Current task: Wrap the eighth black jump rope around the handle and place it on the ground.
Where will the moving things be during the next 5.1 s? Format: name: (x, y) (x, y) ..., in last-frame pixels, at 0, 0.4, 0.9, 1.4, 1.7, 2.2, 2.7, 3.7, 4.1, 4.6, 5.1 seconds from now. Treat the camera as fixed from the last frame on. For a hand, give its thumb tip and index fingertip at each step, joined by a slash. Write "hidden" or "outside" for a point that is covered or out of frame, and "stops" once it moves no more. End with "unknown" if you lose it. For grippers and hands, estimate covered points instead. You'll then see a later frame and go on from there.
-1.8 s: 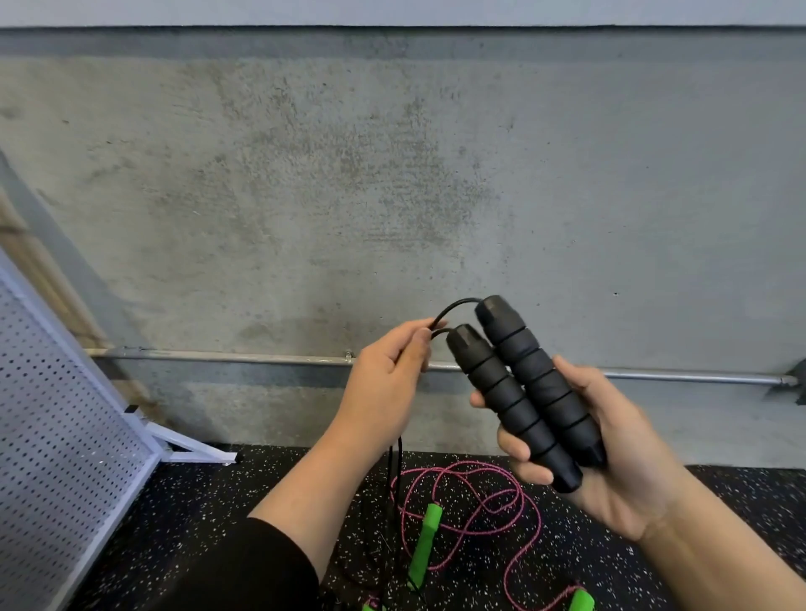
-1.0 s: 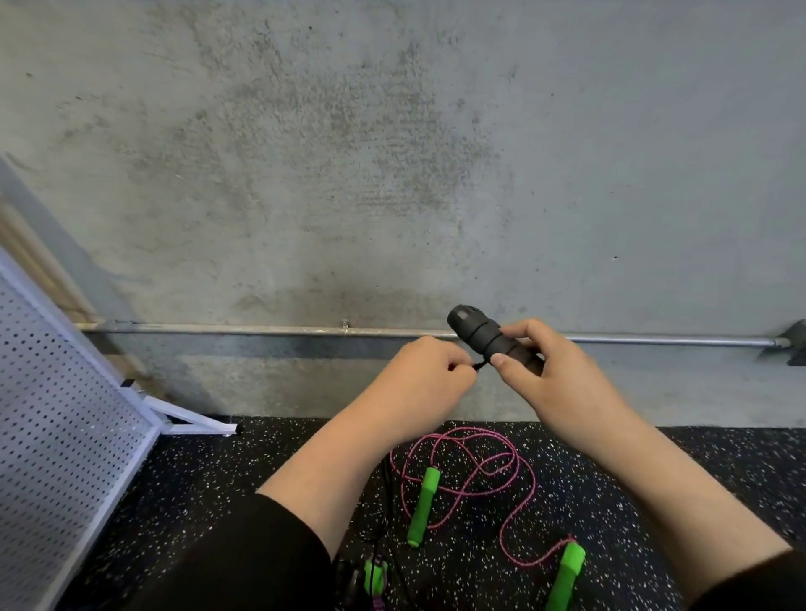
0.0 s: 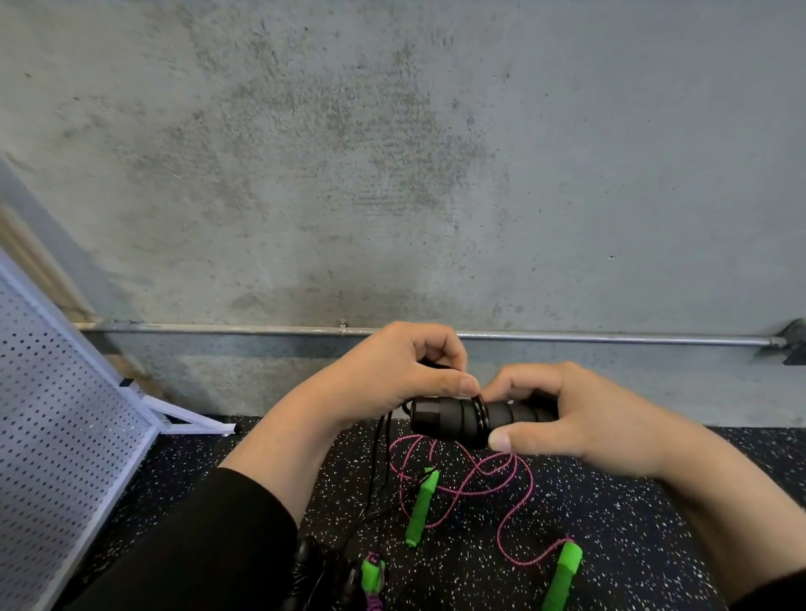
black jump rope with foam handles: (485, 421) (480, 421) (517, 347) (502, 340) (498, 328) (476, 342) (508, 316) (469, 330) (495, 313) (464, 329) (505, 309)
left hand: (475, 391)/(459, 383) (475, 384)/(462, 381) (450, 311)/(455, 339) (451, 342)/(457, 349) (472, 315)/(478, 354) (452, 308)/(447, 345) (450, 309)/(466, 344) (452, 307)/(441, 341) (462, 317)/(467, 345) (448, 305)/(445, 343) (447, 305)/(465, 345)
right hand: (484, 445)/(479, 418) (480, 433)/(472, 417) (534, 343)/(517, 342) (495, 322)/(502, 303) (480, 345)/(498, 310) (484, 344)/(482, 321) (506, 348)/(507, 326) (505, 323)/(447, 348) (516, 322)/(503, 313) (492, 318)/(490, 328) (537, 306)/(514, 321)

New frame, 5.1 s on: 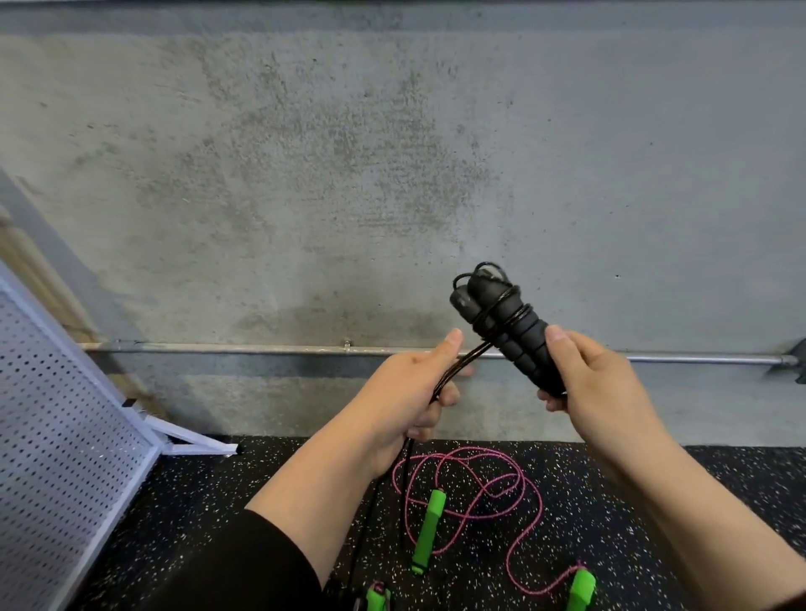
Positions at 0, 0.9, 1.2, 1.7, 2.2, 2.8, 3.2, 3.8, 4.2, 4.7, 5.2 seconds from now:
black jump rope with foam handles: (514, 333) (477, 353) (510, 335) (459, 356) (485, 348) (492, 328) (488, 330) (474, 340) (465, 344) (455, 359) (455, 371)
left hand: (455, 330)/(474, 369) (454, 327)/(457, 363) (447, 316)/(476, 357) (446, 329)/(444, 367) (461, 334)/(457, 370) (440, 323)/(460, 368) (433, 351)/(439, 357) (414, 373)/(413, 383) (394, 433)/(391, 454) (385, 438)/(389, 465) (376, 436)/(393, 453)
right hand: (547, 330)/(522, 345) (511, 344)/(468, 368) (532, 344)/(519, 335) (463, 397)/(463, 350) (523, 342)/(478, 363) (533, 332)/(510, 331) (520, 337)/(503, 334) (511, 349)/(493, 337) (503, 349)/(485, 345) (495, 360)/(477, 351) (494, 372)/(476, 361)

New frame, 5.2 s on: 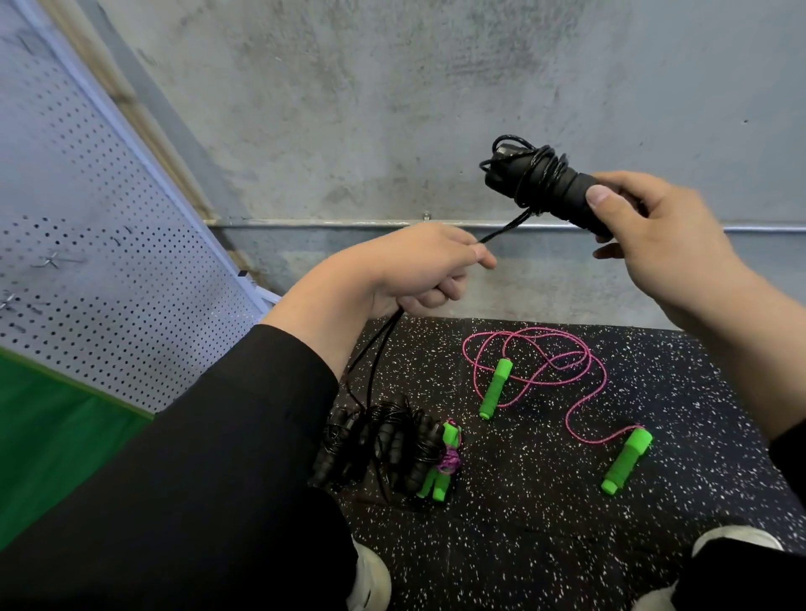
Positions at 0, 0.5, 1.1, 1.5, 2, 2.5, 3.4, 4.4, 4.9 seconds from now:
black jump rope with foam handles: (554, 188) (603, 191) (612, 183) (598, 185) (609, 173) (613, 173) (622, 159) (616, 160) (593, 189)
left hand: (475, 249)/(487, 268) (527, 213)/(544, 229) (593, 168)/(576, 207) (579, 156)/(566, 205) (584, 143)/(575, 188) (597, 154)/(609, 206) (580, 148)/(597, 211) (583, 148)/(594, 207) (568, 143)/(565, 198)
right hand: (595, 188)/(577, 179) (617, 211)/(632, 172) (608, 241)/(634, 171) (586, 225)/(600, 168) (658, 162)/(593, 196) (619, 203)/(642, 162) (663, 160)/(630, 179) (662, 156)/(619, 184) (605, 214)/(619, 165)

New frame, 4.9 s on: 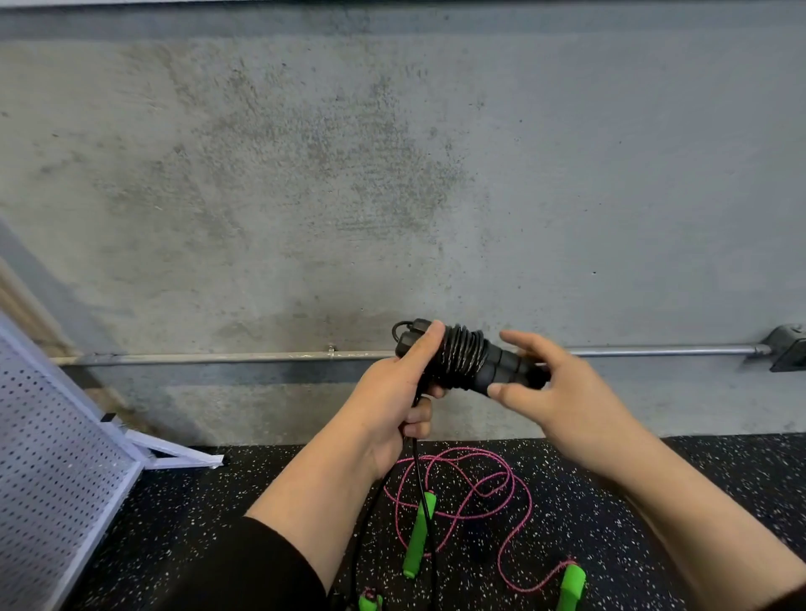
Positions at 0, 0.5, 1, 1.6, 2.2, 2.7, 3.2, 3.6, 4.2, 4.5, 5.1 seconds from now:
black jump rope with foam handles: (472, 360) (488, 349) (495, 363) (485, 382) (504, 393) (495, 371) (490, 363) (506, 362) (505, 379) (514, 374) (518, 375)
left hand: (441, 321)/(448, 368) (464, 342)/(452, 379) (465, 342)/(462, 380) (467, 344)/(463, 382) (482, 357)/(476, 394) (473, 352)/(474, 380) (452, 357)/(471, 371) (445, 348)/(470, 370) (410, 311)/(443, 311) (416, 312)/(446, 289) (474, 343)/(477, 315)
right hand: (487, 385)/(494, 333) (483, 389)/(507, 357) (505, 345)/(488, 352) (480, 384)/(482, 341) (492, 371)/(482, 381) (492, 363)/(482, 339) (470, 390)/(491, 320) (478, 377)/(508, 314) (488, 362)/(484, 330) (514, 344)/(485, 347) (512, 328)/(482, 358)

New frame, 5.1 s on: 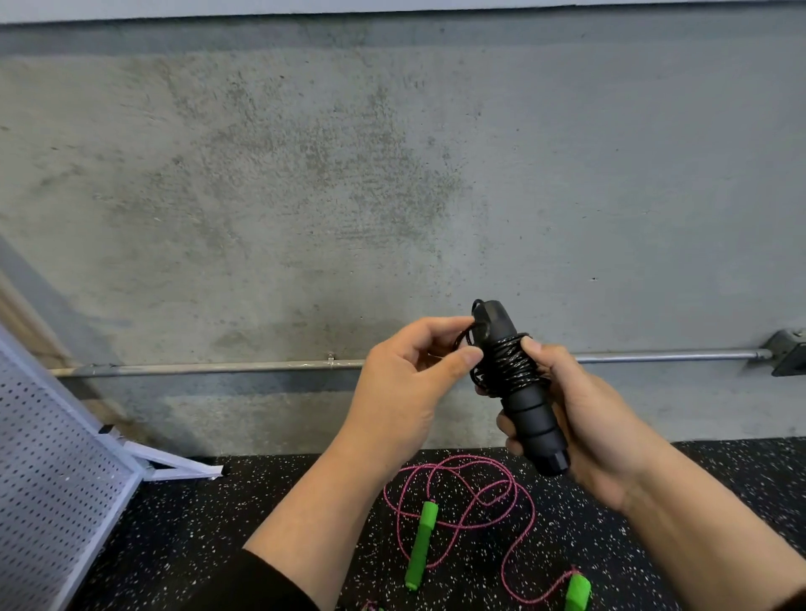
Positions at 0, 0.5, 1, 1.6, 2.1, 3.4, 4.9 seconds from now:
black jump rope with foam handles: (519, 385) (519, 390) (518, 390) (532, 379) (540, 380) (519, 397) (466, 409)
left hand: (475, 353)/(478, 326) (470, 350)/(472, 331) (444, 332)/(445, 322) (441, 346)/(438, 335) (457, 352)/(458, 336) (463, 359)/(464, 356) (444, 365)/(448, 362)
right hand: (513, 338)/(482, 368) (521, 334)/(465, 367) (519, 339)/(491, 378) (539, 332)/(497, 357) (544, 327)/(494, 354) (515, 346)/(490, 392) (485, 355)/(475, 351)

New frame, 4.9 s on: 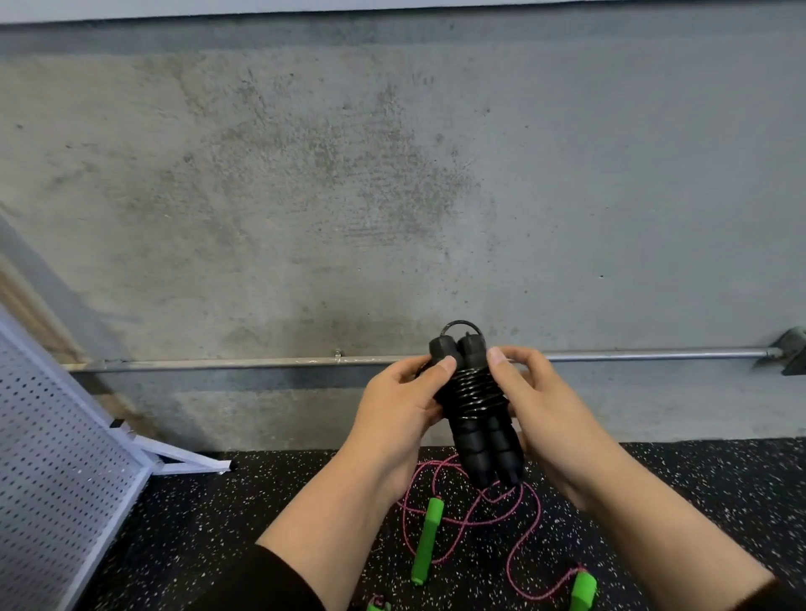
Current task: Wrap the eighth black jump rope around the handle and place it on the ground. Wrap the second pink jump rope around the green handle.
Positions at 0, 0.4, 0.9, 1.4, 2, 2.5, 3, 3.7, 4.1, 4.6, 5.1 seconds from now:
black jump rope with foam handles: (475, 406) (426, 441) (305, 522) (275, 601) (293, 504) (313, 521) (315, 518) (315, 518) (315, 518) (315, 518) hidden
pink jump rope with green handles: (474, 514) (474, 514) (474, 514) (474, 514) (474, 514) (474, 514) (474, 514) (464, 509) (483, 522) (476, 497) (470, 414)
left hand: (453, 362)/(457, 359) (412, 387)/(416, 398) (307, 476)/(303, 484) (265, 555)/(266, 568) (285, 481)/(294, 487) (287, 512)/(299, 504) (375, 470)/(381, 472) (441, 546)/(440, 536) (470, 526)/(472, 515) (454, 482)/(447, 456) (465, 408)/(475, 405)
right hand: (494, 352)/(484, 348) (431, 399)/(424, 410) (310, 485)/(313, 499) (279, 559)/(288, 566) (303, 485)/(299, 487) (317, 496)/(321, 492) (410, 498)/(414, 480) (492, 519)/(496, 518) (570, 606)/outside (504, 491)/(509, 508) (458, 397)/(446, 402)

